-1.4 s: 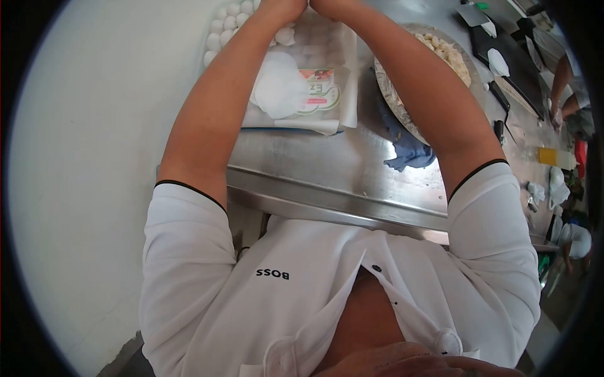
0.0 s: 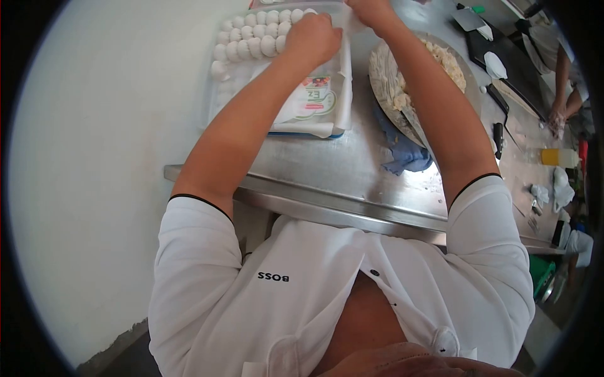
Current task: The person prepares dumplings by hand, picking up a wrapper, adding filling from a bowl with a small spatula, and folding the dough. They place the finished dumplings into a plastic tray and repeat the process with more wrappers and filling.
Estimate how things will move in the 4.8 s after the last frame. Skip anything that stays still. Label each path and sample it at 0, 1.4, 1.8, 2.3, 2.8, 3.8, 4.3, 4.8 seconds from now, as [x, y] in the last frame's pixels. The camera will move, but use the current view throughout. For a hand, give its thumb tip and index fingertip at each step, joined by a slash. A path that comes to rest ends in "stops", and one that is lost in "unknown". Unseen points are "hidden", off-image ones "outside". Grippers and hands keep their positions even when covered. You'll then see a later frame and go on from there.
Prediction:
small metal spatula: [416, 127] [426, 132] [425, 134] [426, 117] [430, 131] [423, 132] [409, 148] [417, 147]
white round dumpling wrapper: hidden [411, 163] [390, 166] [384, 155] [383, 142] [381, 132] [387, 134] [392, 118]
left hand: [340, 26]/[323, 21] [419, 152]/[417, 154] [408, 144]/[405, 153] [395, 122]/[394, 133] [386, 101]/[387, 120] [379, 91]/[384, 106] [379, 91]/[388, 101] [383, 82]/[396, 91]
right hand: outside/[349, 1] [449, 164]/[443, 149] [449, 159]/[445, 149] [448, 142]/[443, 138] [448, 156]/[444, 150] [446, 157]/[441, 149] [433, 184]/[428, 173] [447, 195]/[445, 179]

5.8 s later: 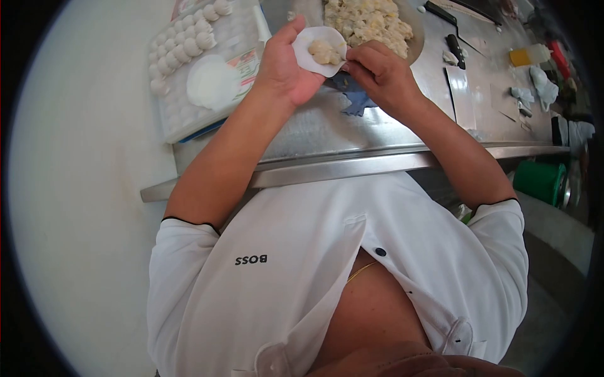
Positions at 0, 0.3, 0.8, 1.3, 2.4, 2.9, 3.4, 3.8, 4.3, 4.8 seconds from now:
white round dumpling wrapper: [320, 51] [329, 50] [333, 56] [341, 55] [348, 66] [348, 62] [346, 60] [346, 64] [350, 64] [352, 64]
left hand: [300, 16]/[331, 22] [325, 30]/[336, 31] [339, 42]/[347, 43] [340, 44]/[348, 45] [347, 53]/[349, 56] stops
right hand: [349, 66]/[352, 56] [354, 57]/[354, 49] [355, 58]/[355, 54] [360, 59]/[359, 59] stops

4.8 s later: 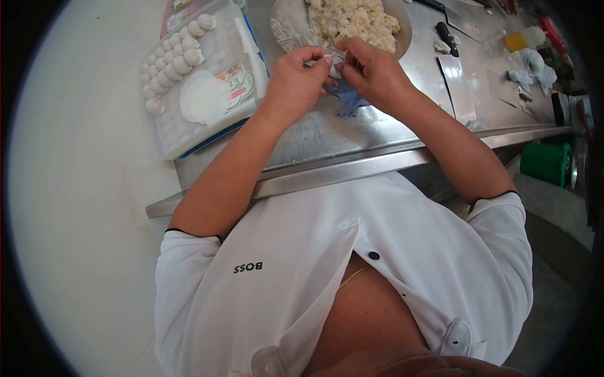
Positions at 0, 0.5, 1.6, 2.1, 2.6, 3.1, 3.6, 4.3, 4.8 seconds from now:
white round dumpling wrapper: [335, 67] [336, 67] [330, 68] [337, 60] [332, 63] [331, 59] [312, 51] [207, 10] [205, 18]
left hand: [332, 58]/[332, 58] [332, 59]/[332, 58] [321, 48]/[336, 59] [328, 47]/[331, 47] [324, 50]/[341, 58] [320, 47]/[337, 53] [302, 30]/[319, 37] [205, 21]/[196, 11] [203, 21]/[198, 17]
right hand: [344, 63]/[342, 60] [345, 63]/[342, 59] [340, 61]/[336, 65] [342, 50]/[342, 61] [342, 55]/[344, 61] [342, 45]/[337, 52] [325, 62]/[311, 35] [204, 9]/[215, 5] [208, 17]/[214, 10]

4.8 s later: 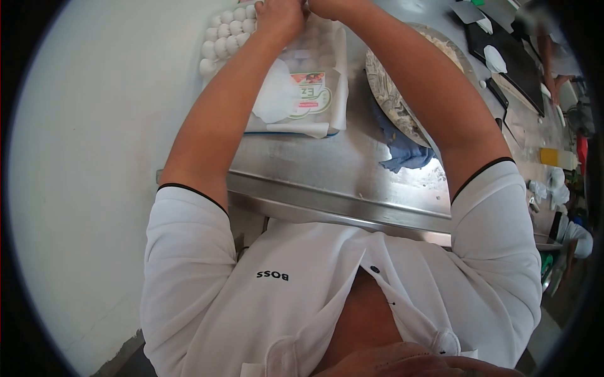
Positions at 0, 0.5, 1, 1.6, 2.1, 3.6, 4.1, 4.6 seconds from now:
small metal spatula: [418, 125] [418, 125] [431, 139] [455, 175] [455, 175] [434, 148] [426, 144] [423, 158]
white round dumpling wrapper: [306, 7] [309, 5] [317, 10] stops
white round dumpling wrapper: hidden hidden hidden [451, 119] [453, 144] [381, 146] [382, 131] [389, 116]
left hand: [304, 8]/[299, 1] [306, 17]/outside [349, 31]/[339, 27] [448, 96]/[447, 88] [434, 128]/[424, 128] [390, 113]/[388, 120] [379, 89]/[384, 100] [380, 79]/[392, 85]
right hand: [310, 7]/[317, 3] [321, 3]/[322, 3] [434, 157]/[434, 155] [454, 148]/[448, 130] [454, 138]/[448, 130] [456, 165]/[449, 153] [443, 166]/[436, 153] [442, 193]/[439, 173]

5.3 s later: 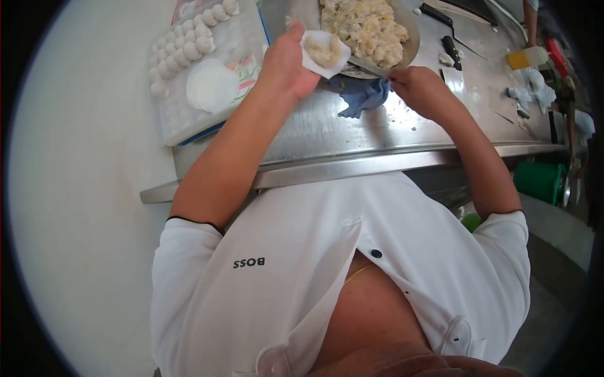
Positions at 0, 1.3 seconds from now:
left hand: [297, 20]/[319, 23] [329, 34]/[340, 37]
right hand: [396, 84]/[394, 75] [353, 58]/[351, 57]

